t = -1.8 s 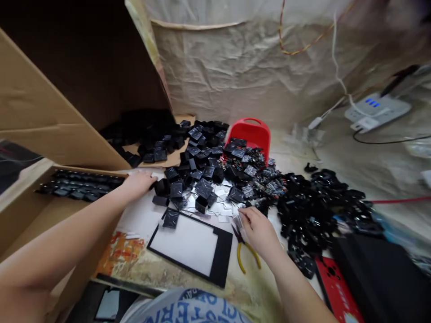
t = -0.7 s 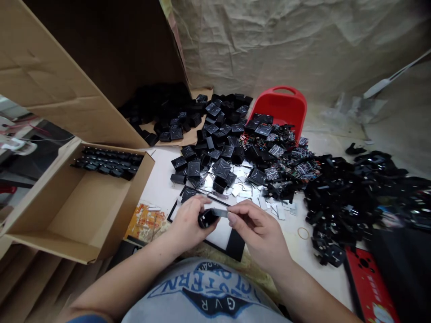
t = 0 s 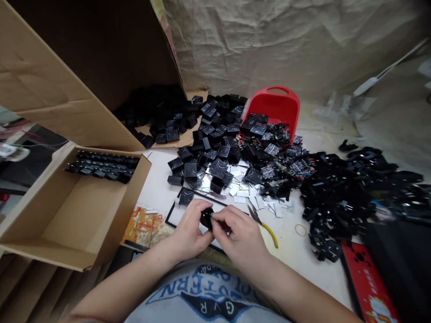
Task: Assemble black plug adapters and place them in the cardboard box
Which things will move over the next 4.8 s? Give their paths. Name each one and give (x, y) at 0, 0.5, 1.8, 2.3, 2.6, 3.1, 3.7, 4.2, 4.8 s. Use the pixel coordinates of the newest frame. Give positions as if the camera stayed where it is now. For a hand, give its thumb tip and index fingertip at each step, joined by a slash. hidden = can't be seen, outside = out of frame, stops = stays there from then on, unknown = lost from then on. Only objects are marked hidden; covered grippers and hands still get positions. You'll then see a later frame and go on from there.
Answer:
small circuit board: hidden hidden (274, 172) (213, 205) (212, 204) (217, 213) (218, 210) (229, 227) (222, 212)
left hand: (210, 225)/(214, 208) (212, 219)/(213, 201) (219, 209)/(216, 216) (214, 208)/(211, 208) (213, 207)/(211, 206) (220, 222)/(220, 217) (218, 219)/(220, 214) (214, 228)/(209, 210) (212, 227)/(218, 206)
right hand: (218, 219)/(211, 222) (256, 179)/(250, 175) (266, 177)/(265, 172) (242, 210)/(232, 208) (239, 212)/(236, 214) (224, 219)/(221, 217) (224, 217)/(215, 209) (230, 227)/(235, 229) (229, 207)/(231, 215)

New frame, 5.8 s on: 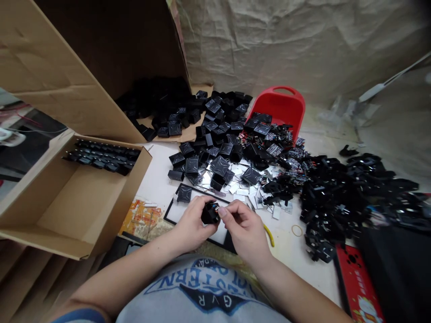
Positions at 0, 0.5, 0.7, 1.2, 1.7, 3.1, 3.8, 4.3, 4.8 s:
black adapter housing: (210, 214) (215, 227) (221, 225) (218, 217) (220, 213) (210, 224) (117, 175) hidden hidden
black adapter housing: hidden hidden hidden hidden hidden hidden hidden (175, 159) (188, 190)
black plug cap: hidden hidden hidden (293, 201) (232, 211) (217, 224) hidden hidden hidden
left hand: (213, 221)/(216, 203) (214, 230)/(227, 216) (218, 228)/(230, 214) (223, 224)/(227, 209) (237, 221)/(231, 213) (207, 236)/(219, 206) (120, 183)/(118, 172) (172, 164)/(177, 152) (191, 198)/(194, 176)
right hand: (220, 208)/(222, 219) (220, 220)/(214, 201) (224, 221)/(217, 202) (288, 201)/(289, 194) (250, 215)/(234, 207) (220, 227)/(209, 213) (217, 213)/(218, 195) (240, 200)/(235, 198) (234, 188)/(236, 188)

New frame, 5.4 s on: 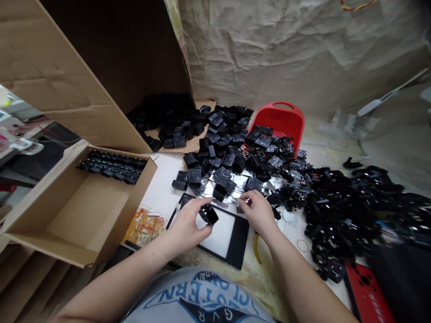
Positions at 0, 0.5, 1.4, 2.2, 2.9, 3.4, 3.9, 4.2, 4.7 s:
black adapter housing: (209, 214) (210, 216) (208, 214) (210, 221) (202, 223) (201, 223) (201, 225) stops
small metal plate: (239, 201) (217, 214) hidden hidden hidden hidden hidden hidden hidden
small circuit board: hidden hidden hidden (281, 189) (217, 214) (216, 214) (215, 217) (221, 219) (219, 216)
left hand: (208, 222)/(213, 199) (209, 223)/(216, 202) (209, 223)/(215, 201) (223, 221)/(221, 222) (215, 212)/(214, 213) (215, 216)/(214, 215) (216, 221)/(215, 220) (222, 229)/(222, 223) (220, 228)/(223, 220)
right hand: (238, 199)/(240, 202) (221, 215)/(217, 221) (266, 181)/(261, 182) (272, 184)/(270, 190) (248, 221)/(237, 221) (250, 227)/(239, 221) (251, 227)/(250, 230) (233, 229)/(234, 231) (223, 221)/(229, 221)

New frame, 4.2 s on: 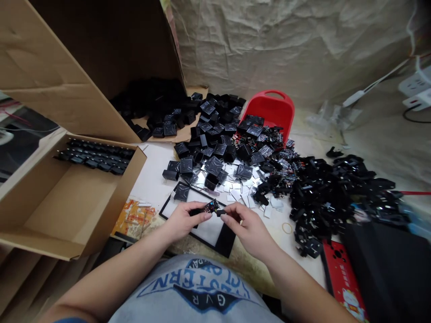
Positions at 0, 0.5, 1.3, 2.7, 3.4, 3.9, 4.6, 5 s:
black adapter housing: (196, 214) (193, 215) (197, 213) (215, 229) (214, 211) (207, 214) (209, 223) (204, 226)
small circuit board: (212, 206) (210, 204) (220, 210) hidden hidden hidden hidden hidden
black plug cap: hidden hidden hidden hidden (277, 192) (220, 211) (218, 223) (213, 225)
left hand: (212, 216)/(213, 211) (211, 215)/(214, 207) (206, 217)/(200, 205) (209, 230)/(222, 218) (223, 217)/(220, 204) (221, 223)/(218, 207) (206, 233)/(219, 207) (203, 236)/(215, 205)
right hand: (224, 215)/(225, 217) (214, 208)/(220, 208) (227, 210)/(226, 213) (214, 224)/(210, 209) (270, 192)/(266, 194) (224, 208)/(220, 201) (224, 226)/(211, 208) (217, 227)/(204, 210)

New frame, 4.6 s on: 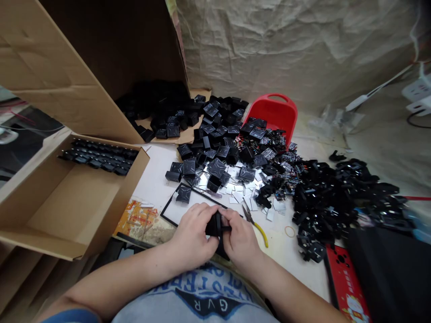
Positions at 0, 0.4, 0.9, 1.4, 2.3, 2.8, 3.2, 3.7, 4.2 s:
black adapter housing: (213, 225) (209, 228) (89, 184) (110, 187) (118, 179) stops
black adapter housing: hidden hidden hidden hidden (170, 182) (198, 205) (197, 214) (201, 210) (201, 214)
small metal plate: hidden hidden hidden hidden (236, 195) (236, 197) (212, 209) (207, 208) hidden
left hand: (209, 235)/(222, 209) (206, 238)/(218, 207) (110, 186)/(98, 176) (116, 192)/(118, 185) (169, 187)/(168, 180) (200, 214)/(204, 192) (203, 217)/(194, 212) (205, 217)/(207, 200) (203, 220)/(210, 205)
right hand: (228, 229)/(214, 211) (221, 230)/(208, 213) (212, 210)/(214, 190) (213, 214)/(211, 199) (240, 196)/(237, 195) (240, 198)/(237, 201) (220, 211)/(221, 214) (212, 211)/(212, 219) (202, 216)/(205, 206)

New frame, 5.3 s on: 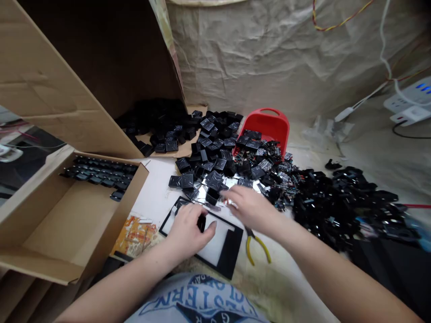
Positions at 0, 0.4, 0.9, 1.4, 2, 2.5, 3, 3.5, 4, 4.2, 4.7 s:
black adapter housing: (201, 223) (194, 232) (194, 236) (194, 237) (194, 238) (194, 234) (197, 231) (202, 232) (204, 235) (209, 245) (217, 230)
small circuit board: (226, 200) (209, 223) (210, 228) (210, 229) (212, 231) (217, 232) (221, 228) (211, 228) (208, 235) hidden hidden
left hand: (212, 224)/(209, 219) (210, 229)/(207, 225) (214, 234)/(212, 229) (212, 234)/(210, 231) (215, 242)/(213, 237) (209, 239)/(210, 228) (206, 235)/(200, 222) (207, 241)/(210, 220) (205, 242)/(210, 224) (208, 248)/(219, 235) (222, 236)/(226, 219)
right hand: (229, 201)/(220, 196) (241, 227)/(236, 229) (237, 234)/(232, 228) (237, 237)/(234, 235) (215, 236)/(213, 236) (222, 232)/(224, 234) (230, 227)/(231, 232) (219, 224)/(221, 230) (211, 229)/(211, 222) (214, 242)/(208, 222) (277, 212)/(274, 205)

